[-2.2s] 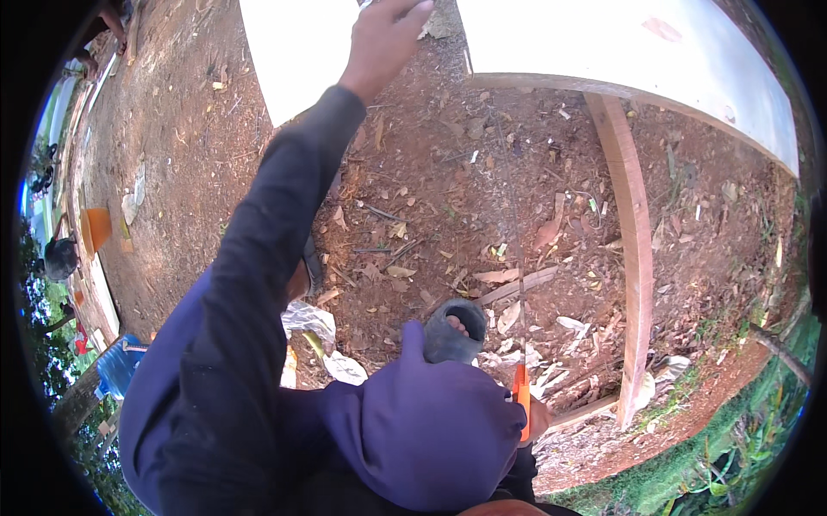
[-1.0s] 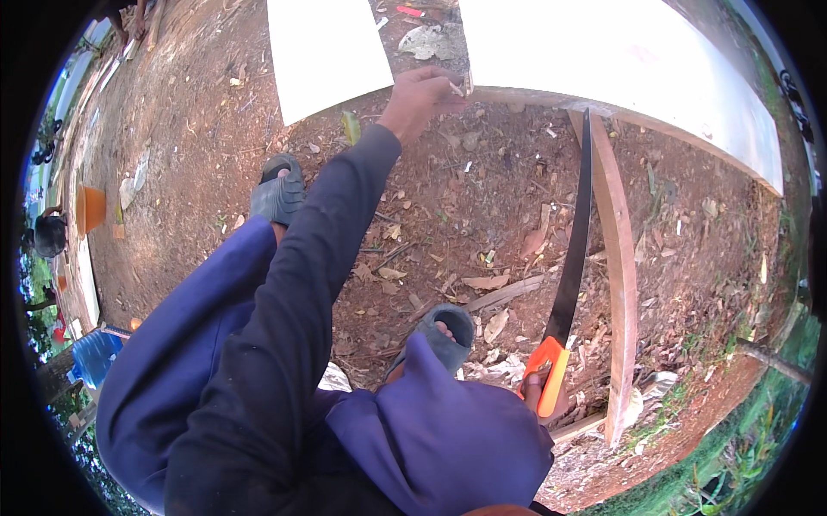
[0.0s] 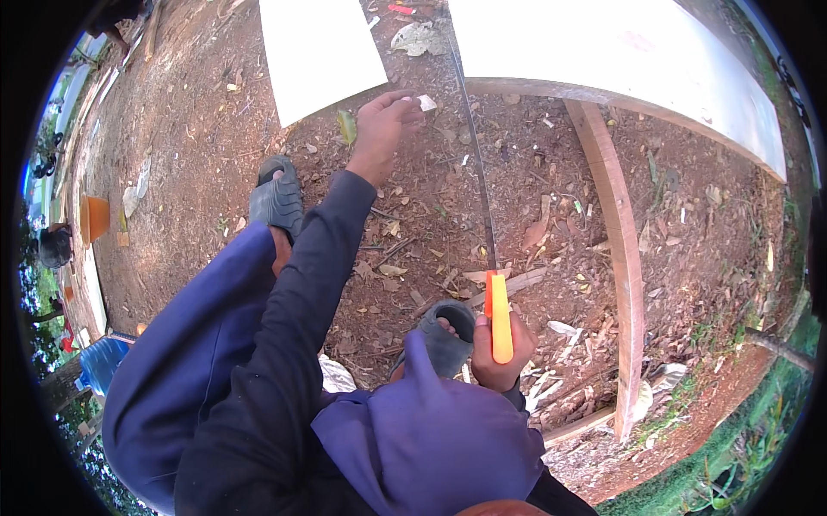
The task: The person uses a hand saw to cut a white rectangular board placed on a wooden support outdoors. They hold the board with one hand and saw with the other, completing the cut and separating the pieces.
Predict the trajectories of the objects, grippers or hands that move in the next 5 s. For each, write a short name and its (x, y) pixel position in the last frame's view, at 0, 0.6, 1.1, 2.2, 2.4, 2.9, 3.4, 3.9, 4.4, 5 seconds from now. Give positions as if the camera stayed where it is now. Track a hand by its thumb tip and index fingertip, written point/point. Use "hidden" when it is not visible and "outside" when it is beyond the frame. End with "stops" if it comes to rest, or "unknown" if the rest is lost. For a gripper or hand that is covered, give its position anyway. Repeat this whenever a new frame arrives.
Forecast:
hand saw with orange handle: (488, 226) (482, 236) (497, 227) (476, 98) (489, 210) (495, 189) (475, 113) (469, 65) (475, 115) (491, 177)
left hand: (409, 99)/(414, 94) (436, 97)/(441, 90) (424, 70)/(454, 77) (422, 63)/(472, 84) (421, 63)/(466, 86) (422, 54)/(468, 81) (411, 61)/(453, 88) (414, 54)/(458, 83) stops
right hand: (480, 316)/(487, 324) (468, 321)/(473, 330) (489, 316)/(496, 323) (494, 172)/(506, 154) (491, 301)/(507, 272) (499, 258)/(510, 227) (478, 184)/(491, 159) (475, 134)/(485, 118) (477, 174)/(490, 151) (481, 235)/(495, 206)

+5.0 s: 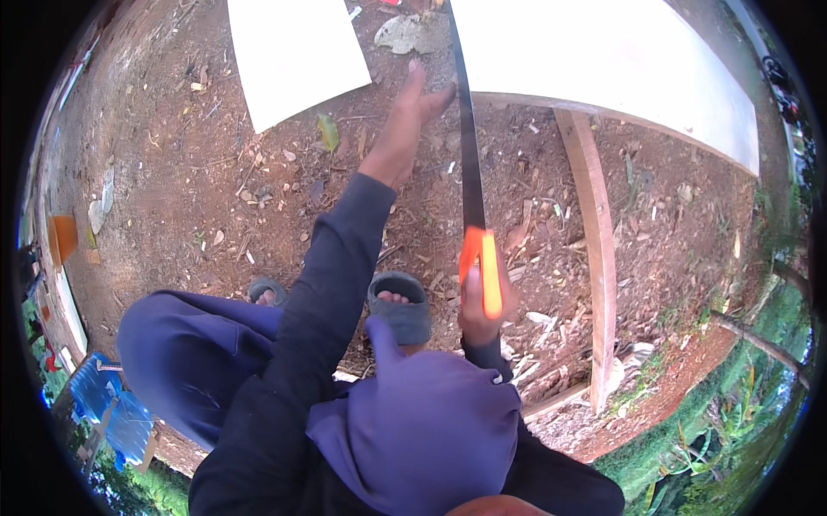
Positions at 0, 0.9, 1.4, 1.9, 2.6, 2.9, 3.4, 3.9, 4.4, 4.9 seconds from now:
hand saw with orange handle: (473, 191) (470, 126) (463, 72) (461, 146) (462, 107) (465, 182) (460, 95) (472, 156) (459, 98) (458, 141)
right hand: (465, 248)/(477, 218) (459, 215)/(476, 177) (454, 149)/(469, 118) (463, 213)/(481, 180) (455, 208)/(470, 179) (462, 239)/(481, 206) (449, 158)/(467, 130) (478, 239)/(494, 209) (460, 159)/(479, 130) (465, 210)/(472, 180)

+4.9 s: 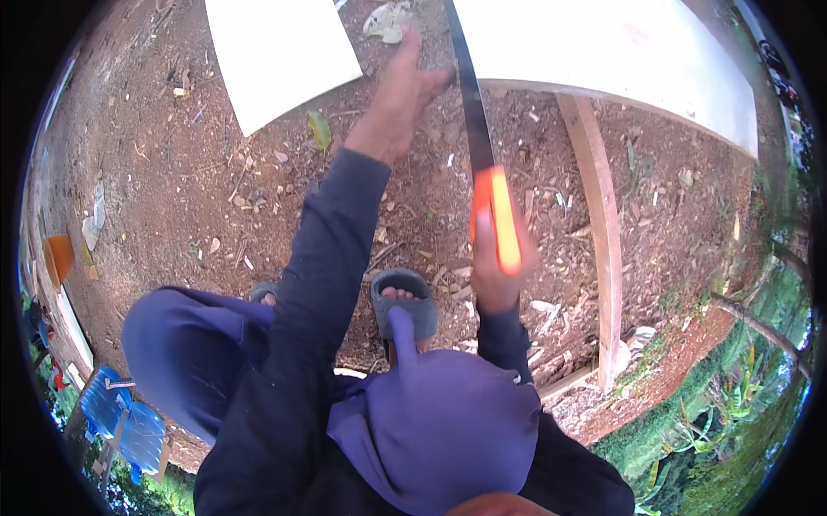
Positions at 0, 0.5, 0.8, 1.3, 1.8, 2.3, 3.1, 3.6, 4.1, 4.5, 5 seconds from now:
hand saw with orange handle: (479, 139) (493, 207) (479, 101) (500, 182) (500, 209) (488, 110) (488, 138) (484, 63) (474, 102) (482, 96) (513, 174)
left hand: (406, 32)/(447, 70) (420, 32)/(450, 67) (416, 28)/(452, 67) (437, 41)/(456, 72) (432, 38)/(457, 69) (428, 37)/(456, 69) (433, 45)/(455, 71) (427, 35)/(459, 62) (414, 40)/(449, 67) (437, 35)/(447, 46) (448, 40)/(469, 52)
right hand: (485, 211)/(493, 180) (493, 282)/(506, 251) (476, 168)/(489, 142) (504, 266)/(519, 230) (504, 296)/(515, 263) (496, 176)/(506, 149) (491, 211)/(502, 180) (490, 113)/(499, 91) (484, 166)/(486, 155) (500, 166)/(501, 152) (525, 250)/(526, 230)

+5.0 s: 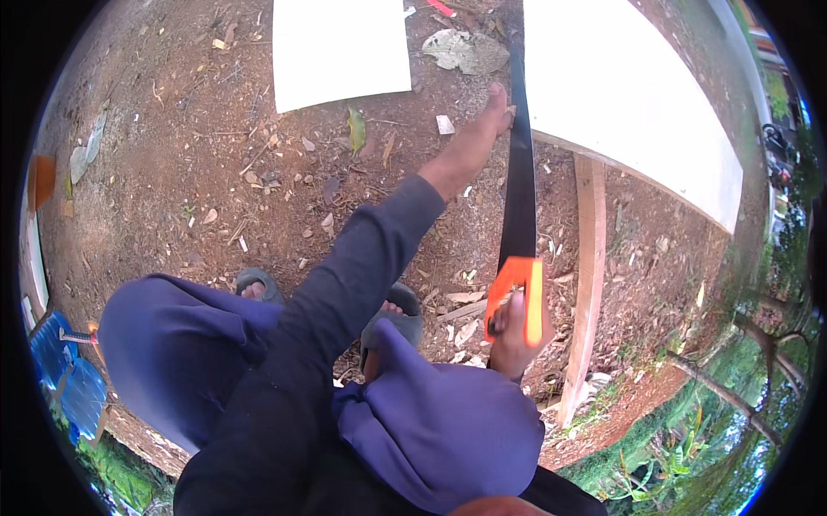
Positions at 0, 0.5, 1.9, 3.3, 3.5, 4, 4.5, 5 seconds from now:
hand saw with orange handle: (519, 213) (525, 231) (482, 159) (502, 256) (497, 259) (493, 234) (502, 233) (516, 172)
left hand: (501, 85)/(501, 95) (491, 97)/(501, 111) (354, 57)/(373, 56) (539, 106)/(537, 54) (538, 115)/(541, 70) (536, 114)/(528, 65) (543, 122)/(538, 72) (545, 124)/(540, 78)
right hand: (520, 281)/(521, 264) (529, 323)/(536, 296) (463, 224)/(496, 195) (480, 334)/(508, 314) (477, 337)/(497, 317) (471, 317)/(494, 291) (489, 293)/(512, 269) (509, 228)/(528, 206)

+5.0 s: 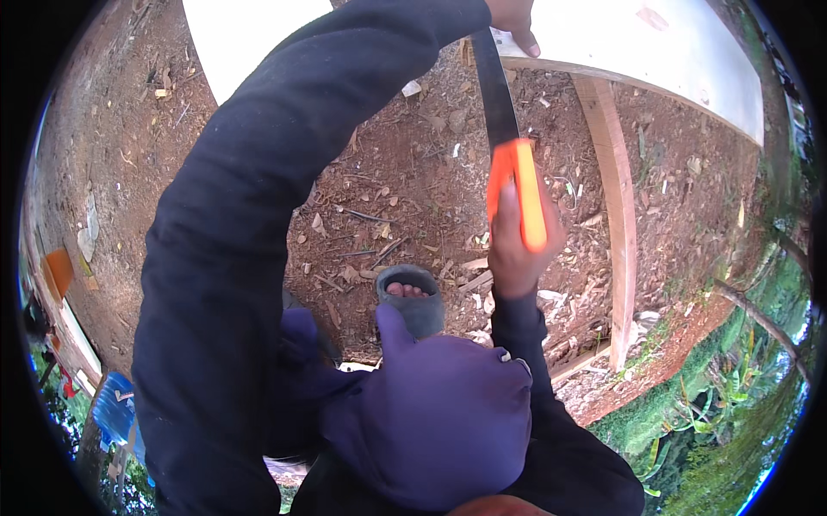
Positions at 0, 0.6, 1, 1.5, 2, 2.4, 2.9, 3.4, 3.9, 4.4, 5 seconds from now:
hand saw with orange handle: (500, 119) (508, 189) (501, 209) (490, 142) (489, 82) (497, 107) (502, 172) (491, 206) (495, 92) (489, 144) (488, 115)
right hand: (507, 187)/(525, 156) (512, 254)/(527, 221) (504, 285)/(515, 252) (493, 207)/(507, 175) (486, 144)/(492, 128) (496, 177)/(515, 145) (511, 248)/(530, 206) (487, 282)/(506, 246) (493, 167)/(507, 143) (486, 213)/(507, 181) (482, 189)/(505, 156)

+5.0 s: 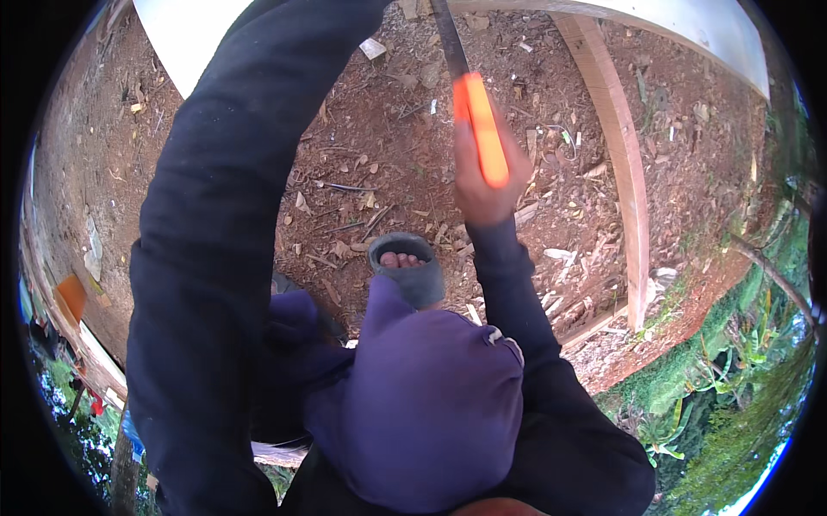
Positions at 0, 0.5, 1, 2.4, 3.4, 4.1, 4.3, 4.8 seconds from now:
hand saw with orange handle: (457, 64) (457, 90) (472, 102) (452, 53) (447, 52) (435, 4) (457, 96) (439, 29)
right hand: (462, 144)/(482, 105) (456, 160)/(479, 122) (483, 188)/(505, 143) (454, 90)/(466, 63) (456, 105)/(464, 73) (439, 62)/(441, 58) (453, 114)/(460, 90) (446, 104)/(455, 80)

